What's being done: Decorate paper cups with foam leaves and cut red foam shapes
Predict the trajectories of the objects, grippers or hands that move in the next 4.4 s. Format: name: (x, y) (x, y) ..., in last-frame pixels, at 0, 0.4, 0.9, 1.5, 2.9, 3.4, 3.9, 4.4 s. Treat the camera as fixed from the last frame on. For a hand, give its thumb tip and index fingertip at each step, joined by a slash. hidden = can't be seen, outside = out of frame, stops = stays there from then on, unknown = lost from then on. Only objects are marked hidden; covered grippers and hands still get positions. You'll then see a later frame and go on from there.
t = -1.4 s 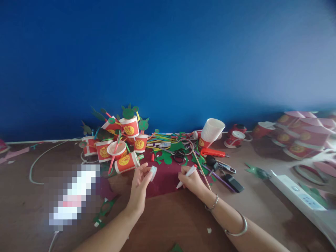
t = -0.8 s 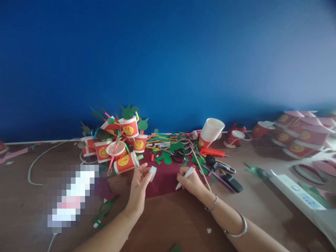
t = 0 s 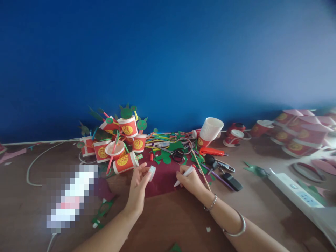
left hand: (149, 172)/(146, 165) (149, 171)/(146, 164) (150, 172)/(146, 164) (150, 172)/(146, 165) (142, 169)/(143, 164) (155, 175)/(148, 165) (161, 190)/(168, 181) (169, 216)/(169, 197)
right hand: (177, 174)/(183, 178) (178, 173)/(183, 177) (178, 172)/(183, 177) (179, 173)/(183, 177) (172, 174)/(178, 179) (173, 171)/(178, 178) (173, 168)/(176, 176) (174, 169)/(180, 177)

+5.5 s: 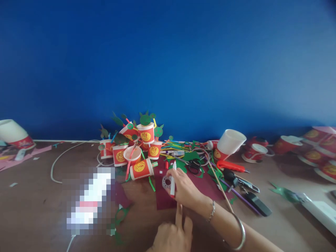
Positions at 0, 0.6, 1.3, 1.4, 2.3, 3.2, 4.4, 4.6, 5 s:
white marker pen with red end: (173, 179) (179, 183) (175, 190) (175, 191) (176, 189) (177, 191) (175, 192) (175, 191) (181, 185)
small white tape roll: (167, 183) (173, 170) stops
left hand: (186, 233)/(184, 220) (161, 221)/(162, 205) (163, 227)/(161, 208) stops
right hand: (170, 186)/(167, 177) (172, 176)/(166, 185) (166, 188)/(171, 192) (166, 189)/(171, 193) (167, 187)/(172, 191) (170, 189)/(174, 192) (167, 190)/(172, 194) (167, 190)/(170, 193) (171, 181)/(174, 186)

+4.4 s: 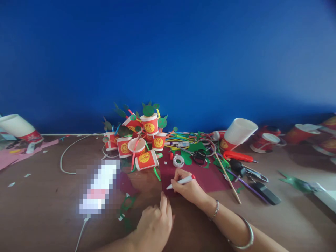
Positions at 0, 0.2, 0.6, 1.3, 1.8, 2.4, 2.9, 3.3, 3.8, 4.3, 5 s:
white marker pen with red end: (181, 182) (181, 181) (187, 176) (186, 178) (186, 178) (188, 177) (187, 179) (185, 179) (189, 174) (186, 179) (186, 177)
right hand: (173, 180)/(178, 184) (172, 180)/(176, 183) (177, 172)/(180, 177) (177, 175)/(183, 180) (177, 174)/(183, 180) (180, 175)/(185, 179) (179, 177)/(184, 180) (177, 177)/(183, 181) (179, 168)/(184, 175) (178, 177)/(183, 180) (178, 174)/(183, 179)

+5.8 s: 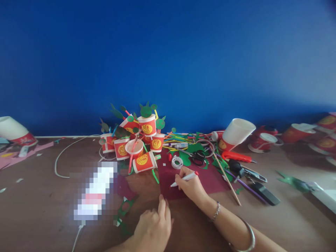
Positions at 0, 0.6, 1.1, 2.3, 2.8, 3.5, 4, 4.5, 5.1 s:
right hand: (177, 176)/(182, 181) (170, 180)/(176, 185) (170, 179)/(176, 184) (172, 180)/(178, 185) (173, 180)/(178, 185) (172, 180)/(178, 185) (174, 177)/(180, 182) (177, 177)/(184, 182) (177, 178)/(182, 182)

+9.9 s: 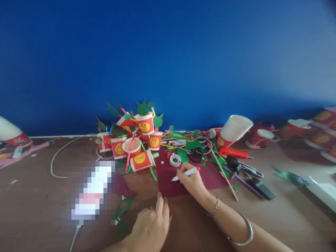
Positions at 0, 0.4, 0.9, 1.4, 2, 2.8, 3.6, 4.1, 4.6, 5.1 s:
white marker pen with red end: (186, 174) (180, 179) (180, 178) (179, 179) (178, 179) (178, 178) (183, 173) (185, 183) (185, 187) (185, 187)
right hand: (177, 170)/(183, 176) (172, 175)/(177, 181) (171, 175)/(176, 180) (170, 175)/(175, 181) (169, 177)/(175, 181) (169, 175)/(173, 180) (175, 166)/(180, 174) (174, 179)/(179, 185) (174, 183)/(179, 188) (174, 183)/(178, 189)

